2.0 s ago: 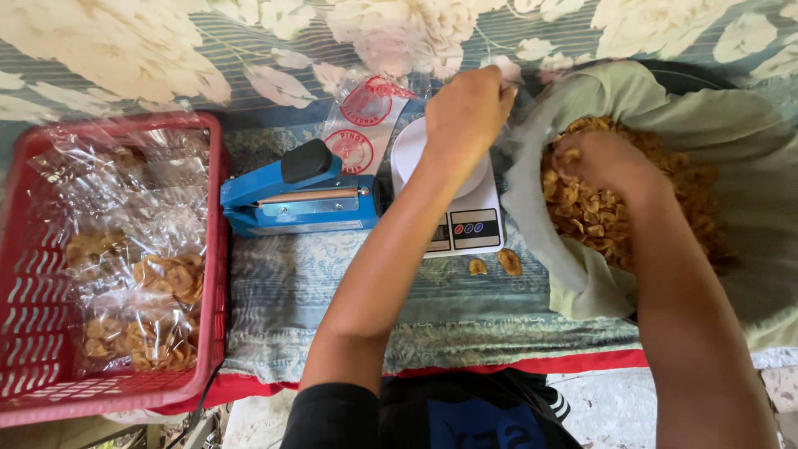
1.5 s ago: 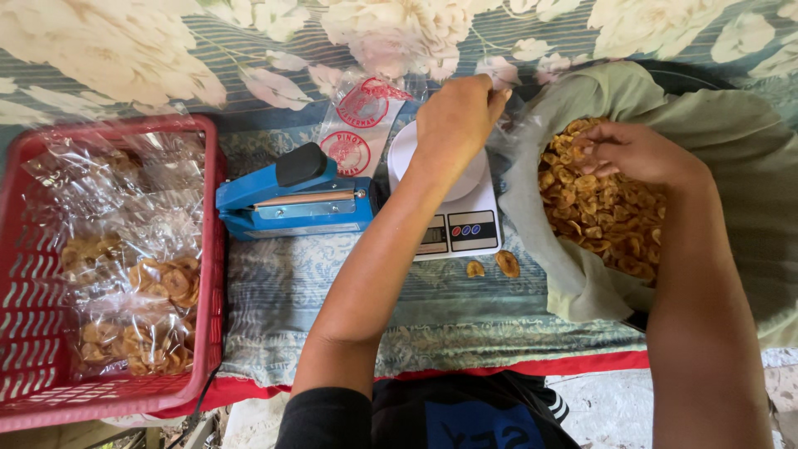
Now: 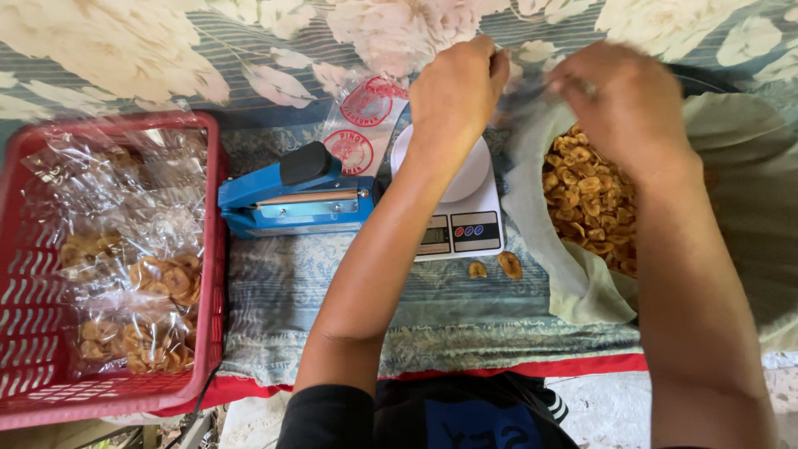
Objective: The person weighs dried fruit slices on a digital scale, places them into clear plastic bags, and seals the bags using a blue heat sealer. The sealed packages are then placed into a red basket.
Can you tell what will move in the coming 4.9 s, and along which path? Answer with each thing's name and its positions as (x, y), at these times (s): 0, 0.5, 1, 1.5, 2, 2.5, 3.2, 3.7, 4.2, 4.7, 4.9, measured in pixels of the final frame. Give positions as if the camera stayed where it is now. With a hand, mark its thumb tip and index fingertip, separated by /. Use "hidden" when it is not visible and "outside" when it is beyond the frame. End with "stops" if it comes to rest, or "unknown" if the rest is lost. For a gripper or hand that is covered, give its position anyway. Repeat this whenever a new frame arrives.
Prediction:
clear plastic bag: (514, 100) (510, 100) (512, 97) (512, 102) (511, 104) (516, 104) (517, 105) (516, 108) (536, 112) (522, 102) (520, 98)
left hand: (504, 54)/(487, 67) (501, 69)/(483, 79) (500, 75)/(484, 83) (503, 80)/(488, 87) (505, 81)/(493, 85) (509, 79)/(492, 90) (511, 82)/(495, 91) (512, 79)/(487, 87) (537, 72)/(511, 81) (524, 73)/(499, 83) (519, 67)/(492, 81)
right hand: (553, 86)/(558, 88) (568, 164)/(582, 135) (600, 150)/(597, 132) (609, 163)/(598, 151) (573, 193)/(579, 136) (600, 177)/(611, 170) (573, 204)/(588, 166) (570, 200)/(567, 188) (581, 99)/(580, 94) (564, 87)/(563, 84) (622, 104)/(621, 118)

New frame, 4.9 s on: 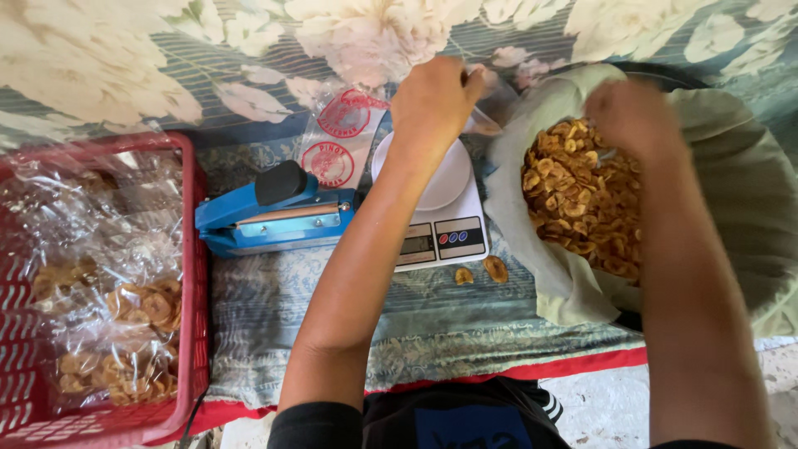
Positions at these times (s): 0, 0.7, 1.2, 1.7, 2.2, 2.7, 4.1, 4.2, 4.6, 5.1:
small bunch of dried banana slices: hidden (576, 140) (581, 136) (510, 95) (505, 93) hidden hidden hidden hidden hidden
left hand: (483, 74)/(459, 88) (494, 101)/(479, 110) (496, 95)/(485, 97) (497, 76)/(483, 86) (490, 75)/(484, 88) (472, 65)/(466, 85) (481, 81)/(476, 96) (480, 81)/(476, 94) (482, 78)/(476, 95) (491, 85)/(486, 99)
right hand: (590, 104)/(590, 118) (583, 149)/(571, 131) (586, 135)/(579, 124) (523, 93)/(520, 83) (503, 96)/(510, 68) (506, 125)/(505, 108) (564, 174)/(563, 139) (564, 157)/(570, 124) (633, 248)/(638, 193) (637, 262)/(629, 195)

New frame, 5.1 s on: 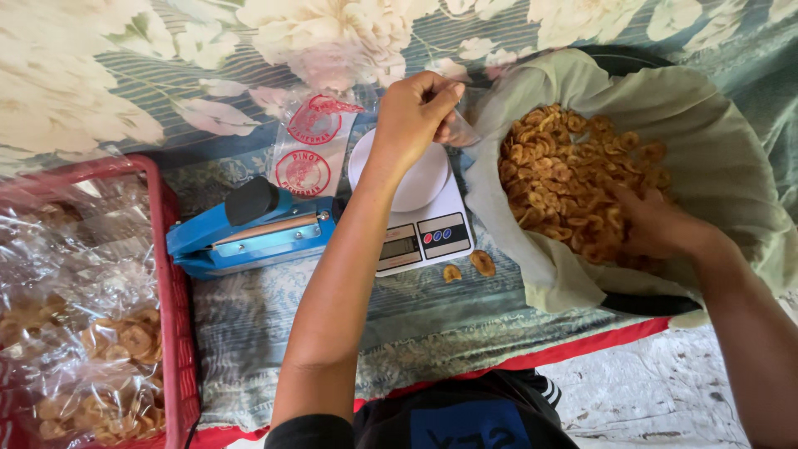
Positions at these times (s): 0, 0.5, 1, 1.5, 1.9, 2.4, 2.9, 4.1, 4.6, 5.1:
clear plastic bag: (464, 111) (458, 110) (450, 109) (439, 111) (437, 110) (429, 117) (430, 117) (433, 117) (434, 121) (422, 124)
dried banana slice: hidden hidden hidden (547, 145) (537, 114) (445, 83) hidden hidden hidden hidden
small bunch of yellow dried banana slices: hidden hidden hidden hidden hidden hidden hidden (544, 159) (479, 106) (425, 114)
left hand: (460, 86)/(456, 100) (455, 90)/(453, 100) (441, 90)/(438, 102) (426, 80)/(422, 95) (417, 74)/(414, 88) (417, 80)/(417, 97) (411, 81)/(411, 95) (424, 90)/(422, 101) (426, 92)/(423, 106) (406, 87)/(399, 92)
right hand: (620, 247)/(606, 182) (565, 202)/(550, 159) (544, 139)/(539, 105) (540, 162)/(540, 143) (536, 119)/(540, 105) (449, 91)/(438, 69) (497, 92)/(498, 81) (554, 160)/(547, 129) (494, 105)/(486, 68) (438, 112)/(424, 85)

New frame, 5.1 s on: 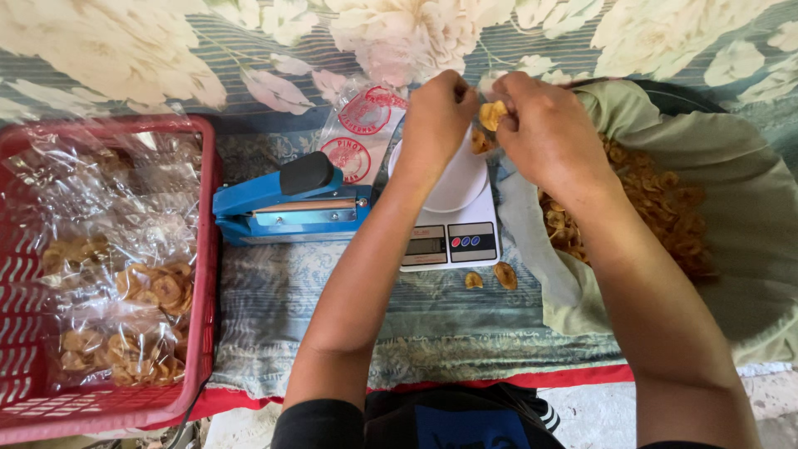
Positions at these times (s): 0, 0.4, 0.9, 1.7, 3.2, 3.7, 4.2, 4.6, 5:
clear plastic bag: (481, 125) (482, 127) (472, 124) (485, 134) (473, 147) (475, 142) (481, 142) (476, 142) (475, 147)
dried banana slice: hidden hidden hidden hidden hidden hidden (575, 140) (571, 144) (483, 109)
left hand: (473, 86)/(465, 90) (478, 86)/(470, 90) (459, 79)/(457, 90) (482, 83)/(479, 99) (470, 96)/(467, 109) (471, 96)/(465, 113) (473, 100)/(468, 114) stops
right hand: (506, 115)/(499, 86) (499, 114)/(495, 81) (508, 134)/(505, 132) (586, 187)/(573, 151) (484, 116)/(485, 107) (578, 149)/(578, 143) (575, 171)/(588, 163) (585, 150)/(583, 151) (502, 109)/(499, 100)

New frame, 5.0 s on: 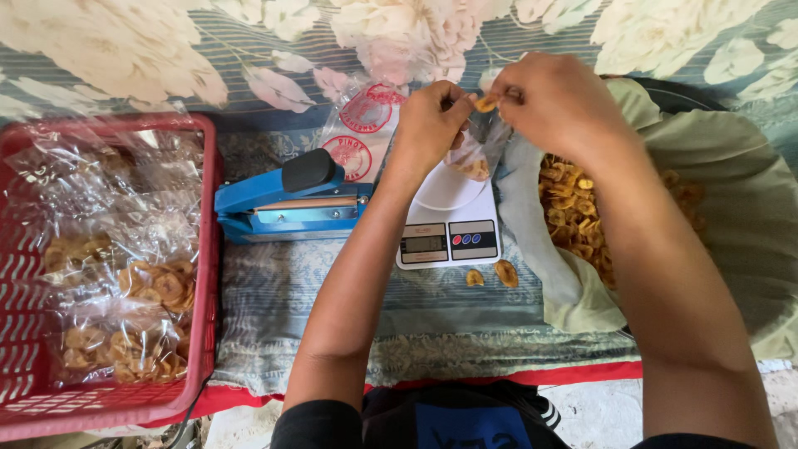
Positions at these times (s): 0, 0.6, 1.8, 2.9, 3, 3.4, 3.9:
clear plastic bag: (475, 142) (469, 142) (481, 119) (473, 125) (474, 125) (476, 123) (481, 121)
dried banana slice: hidden hidden hidden (476, 89) (485, 105) hidden hidden
right hand: (503, 104)/(500, 95) (477, 103)/(483, 92) (625, 171)/(621, 171) (488, 94)/(476, 87) (496, 101)/(485, 97) (496, 89)/(485, 69) (606, 202)/(599, 166)

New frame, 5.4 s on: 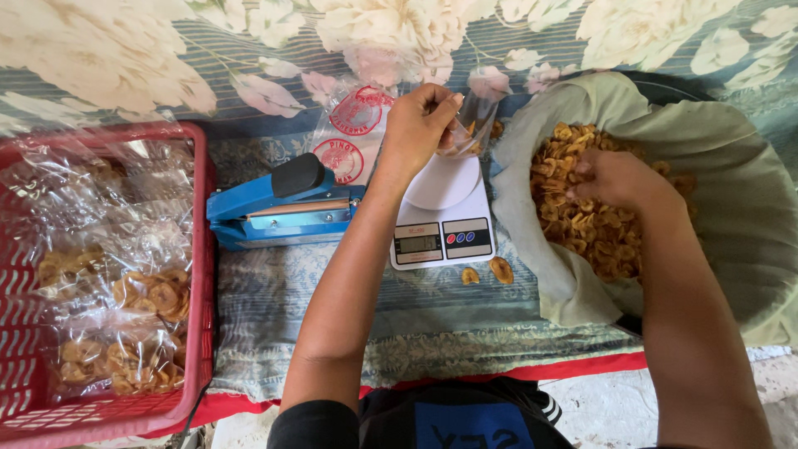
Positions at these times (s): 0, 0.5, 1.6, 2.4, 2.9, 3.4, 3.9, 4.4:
dried banana slice: hidden (595, 171) (468, 98) hidden hidden hidden hidden hidden
dried banana slice: hidden hidden hidden hidden hidden hidden (577, 173) (477, 110)
right hand: (574, 197)/(581, 173) (605, 168)/(601, 168) (478, 109)/(467, 80) (596, 187)/(589, 160) (598, 164)/(589, 159) (583, 171)/(581, 164) (576, 175)/(588, 173) (476, 110)/(474, 101)

